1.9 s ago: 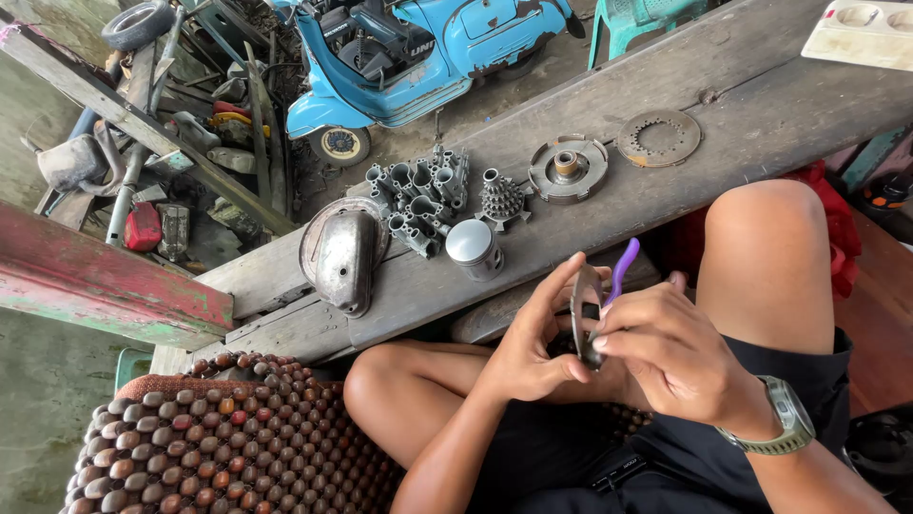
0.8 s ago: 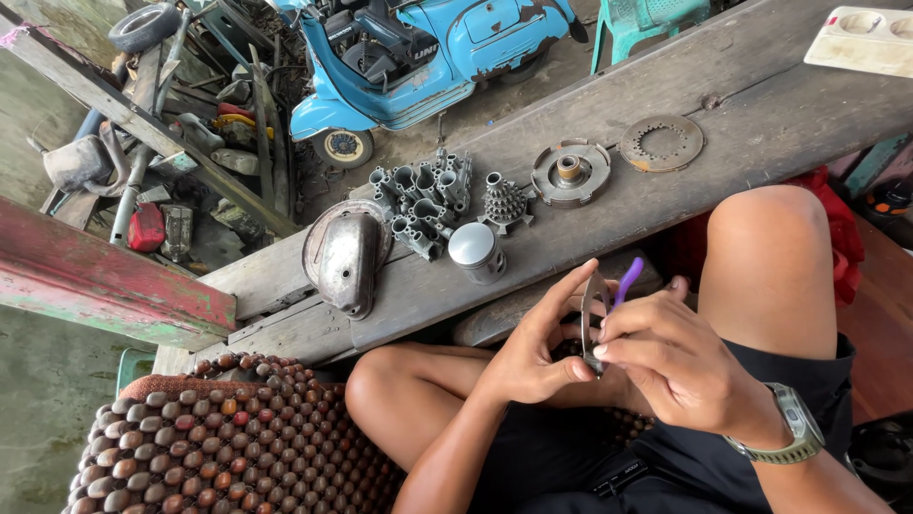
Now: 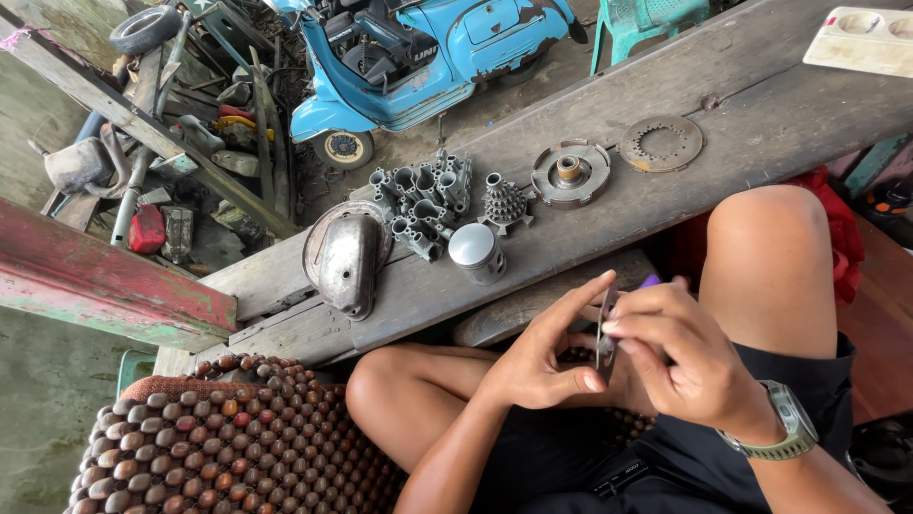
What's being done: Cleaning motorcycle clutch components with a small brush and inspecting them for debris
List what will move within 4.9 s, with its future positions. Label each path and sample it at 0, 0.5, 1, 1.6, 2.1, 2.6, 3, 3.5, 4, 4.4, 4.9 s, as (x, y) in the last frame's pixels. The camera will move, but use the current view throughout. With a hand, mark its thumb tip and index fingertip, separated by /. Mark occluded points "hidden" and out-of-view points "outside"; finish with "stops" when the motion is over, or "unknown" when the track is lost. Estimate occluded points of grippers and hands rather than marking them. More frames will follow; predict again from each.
purple toothbrush: (645, 287) (608, 326) (641, 292) (645, 290) (638, 311) (607, 331) (653, 288) (643, 313) (611, 335) (624, 331) (654, 316)
right hand: (622, 343)/(617, 327) (621, 336)/(621, 319) (613, 347)/(609, 330) (619, 346)/(610, 330) (624, 324)/(637, 297) (622, 341)/(621, 320) (622, 345)/(616, 328) (621, 324)/(637, 294) (619, 346)/(621, 324) (619, 345)/(623, 320) (630, 315)/(645, 290)

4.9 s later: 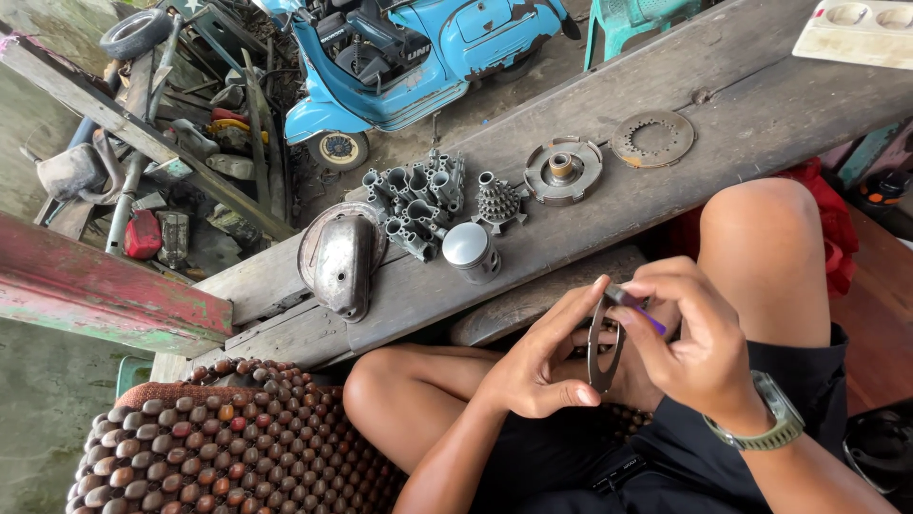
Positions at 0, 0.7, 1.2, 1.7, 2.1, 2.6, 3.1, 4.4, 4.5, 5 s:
ring-shaped metal clutch plate: (603, 343) (600, 343) (585, 329) (594, 336) (578, 346) (570, 339) (568, 328) (557, 297) (570, 304) (604, 333)
purple toothbrush: (643, 314) (640, 330) (610, 342) (634, 327) (593, 323) (581, 352) (605, 370) (638, 314) (648, 311) (681, 299)
left hand: (598, 407)/(605, 283) (599, 397)/(607, 286) (585, 366)/(602, 274) (589, 371)/(604, 280) (560, 368)/(590, 279) (553, 368)/(585, 281) (560, 369)/(568, 269) (566, 351)/(510, 254) (582, 356)/(523, 263) (611, 371)/(549, 279)
right hand: (620, 313)/(635, 289) (615, 321)/(627, 301) (596, 362)/(603, 355) (605, 332)/(619, 312) (594, 337)/(602, 317) (585, 368)/(589, 343) (588, 377)/(590, 352) (618, 345)/(612, 334) (639, 338)/(624, 324) (661, 366)/(656, 358)

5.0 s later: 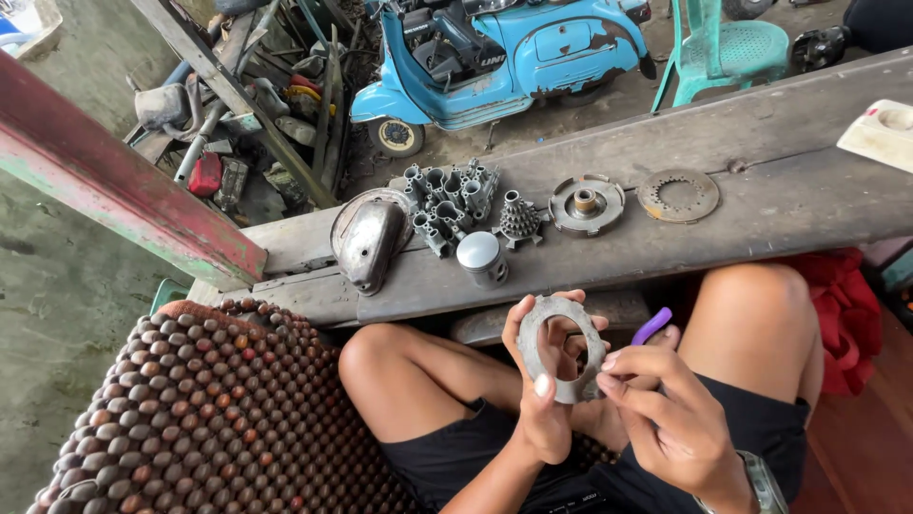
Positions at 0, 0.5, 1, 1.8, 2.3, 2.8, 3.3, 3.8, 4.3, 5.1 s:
ring-shaped metal clutch plate: (559, 350) (572, 378) (559, 379) (551, 376) (550, 372) (560, 375) (569, 377) (573, 377) (586, 381) (604, 396)
purple toothbrush: (641, 338) (672, 367) (658, 357) (662, 347) (651, 351) (671, 361) (687, 344) (682, 352) (679, 352) (667, 367)
left hand: (552, 381)/(529, 293) (516, 391)/(538, 316) (500, 395)/(527, 321) (491, 383)/(532, 318) (489, 375)/(529, 314) (499, 374)/(544, 313) (509, 375)/(558, 318) (512, 374)/(561, 317) (534, 383)/(580, 327) (574, 420)/(602, 352)
right hand: (610, 393)/(603, 384) (628, 414)/(626, 410) (628, 390)/(631, 390) (618, 388)/(613, 384) (599, 411)/(597, 403) (616, 402)/(617, 396) (634, 372)/(631, 365) (623, 394)/(617, 387) (626, 399)/(622, 394) (652, 365)/(659, 363)

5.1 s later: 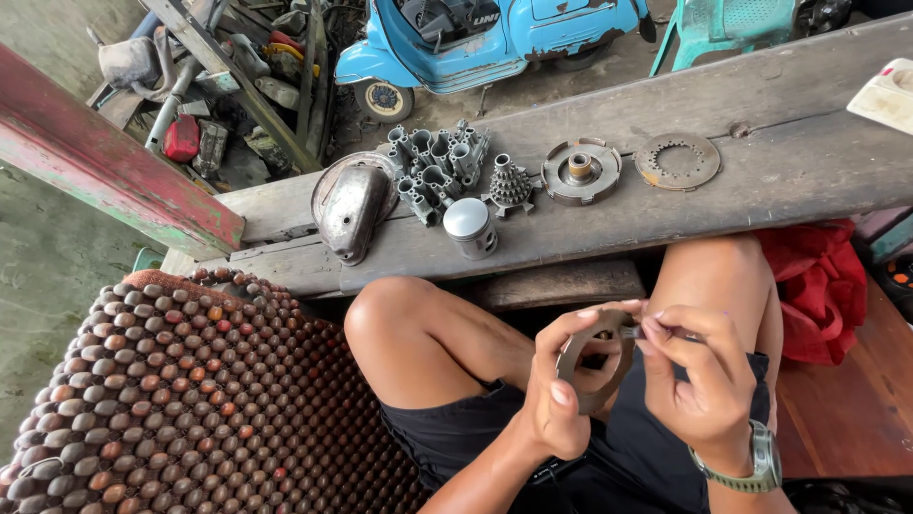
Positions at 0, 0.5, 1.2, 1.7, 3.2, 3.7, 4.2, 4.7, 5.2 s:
ring-shaped metal clutch plate: (593, 358) (590, 358) (601, 362) (609, 360) (616, 352) (620, 341) (625, 334) (625, 318) (618, 269)
purple toothbrush: (659, 331) (649, 337) (659, 339) (631, 335) (636, 308) (647, 296) (649, 307) (642, 292) (644, 270)
left hand: (563, 382)/(593, 314) (566, 389)/(590, 317) (586, 397)/(612, 317) (597, 400)/(627, 305) (610, 356)/(619, 282) (617, 370)/(627, 289) (624, 371)/(634, 287) (628, 352)/(632, 273) (615, 294)/(638, 229)
right hand: (643, 330)/(651, 327) (631, 340)/(648, 325) (637, 326)/(649, 310) (627, 337)/(644, 327) (627, 345)/(630, 338) (635, 322)/(646, 312) (635, 342)/(644, 336) (641, 322)/(651, 308) (647, 279)/(664, 265)

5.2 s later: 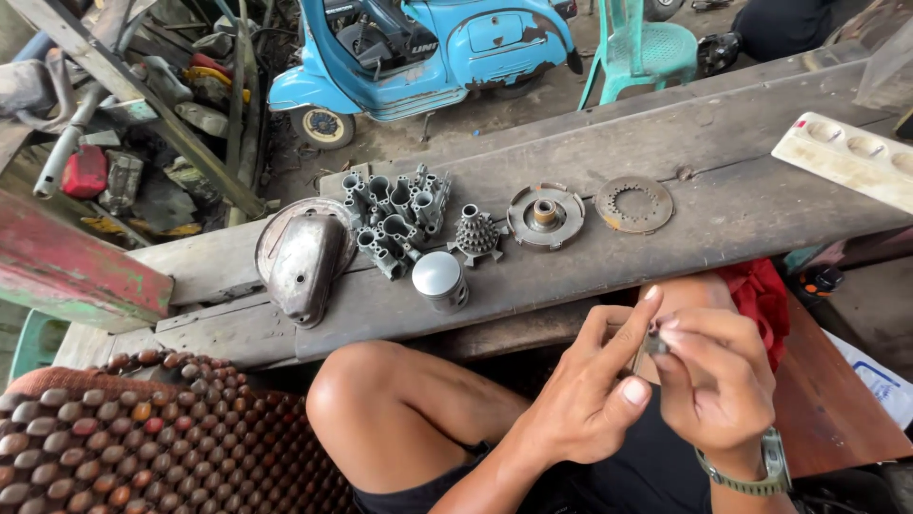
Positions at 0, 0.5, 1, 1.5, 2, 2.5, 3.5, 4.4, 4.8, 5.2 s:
ring-shaped metal clutch plate: (641, 347) (602, 342) (585, 376) (566, 408) (568, 416) (565, 409) (558, 407) (547, 410) (540, 407) (553, 388)
purple toothbrush: (656, 337) (627, 320) (617, 333) (602, 358) (626, 353) (597, 364) (594, 358) (581, 363) (577, 357) (584, 346)
left hand: (648, 383)/(653, 297) (593, 384)/(618, 293) (583, 436)/(600, 323) (551, 475)/(587, 348) (550, 482)/(590, 354) (560, 480)/(582, 346) (555, 485)/(573, 343) (542, 493)/(564, 343) (534, 484)/(557, 339) (556, 471)/(562, 324)
right hand: (658, 345)/(680, 333) (624, 350)/(642, 337) (616, 379)/(618, 374) (596, 391)/(601, 380) (600, 394)/(597, 394) (584, 425)/(582, 425) (586, 414)/(580, 416) (575, 419)/(569, 418) (572, 419)/(560, 416) (580, 413)/(577, 410)

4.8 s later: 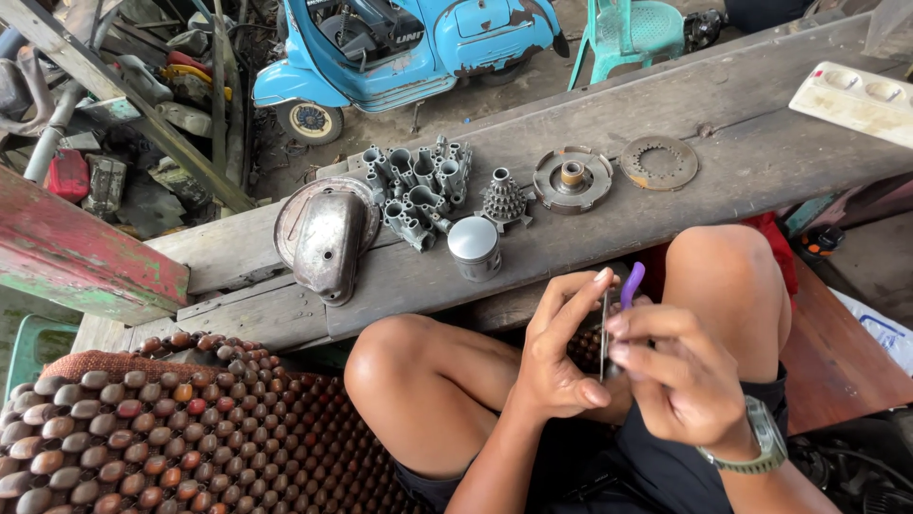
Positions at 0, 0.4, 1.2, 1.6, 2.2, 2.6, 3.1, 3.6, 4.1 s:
ring-shaped metal clutch plate: (603, 336) (612, 318) (613, 306) (619, 303) (622, 314) (614, 302) (612, 304) (610, 302) (605, 303)
purple toothbrush: (628, 291) (631, 281) (637, 272) (644, 274) (642, 273) (642, 277) (649, 268) (644, 280) (645, 280)
left hand: (612, 404)/(608, 274) (629, 392)/(610, 260) (640, 373)/(606, 249) (641, 365)/(604, 246) (648, 375)/(611, 260) (631, 355)/(606, 267) (632, 361)/(607, 261) (627, 365)/(598, 248) (615, 362)/(591, 247)
right hand: (624, 354)/(617, 348) (630, 348)/(633, 341) (640, 333)/(639, 322) (641, 324)/(643, 313) (641, 318)/(643, 304) (638, 319)/(638, 306) (636, 316)/(636, 311) (633, 343)/(635, 337) (630, 336)/(631, 332)

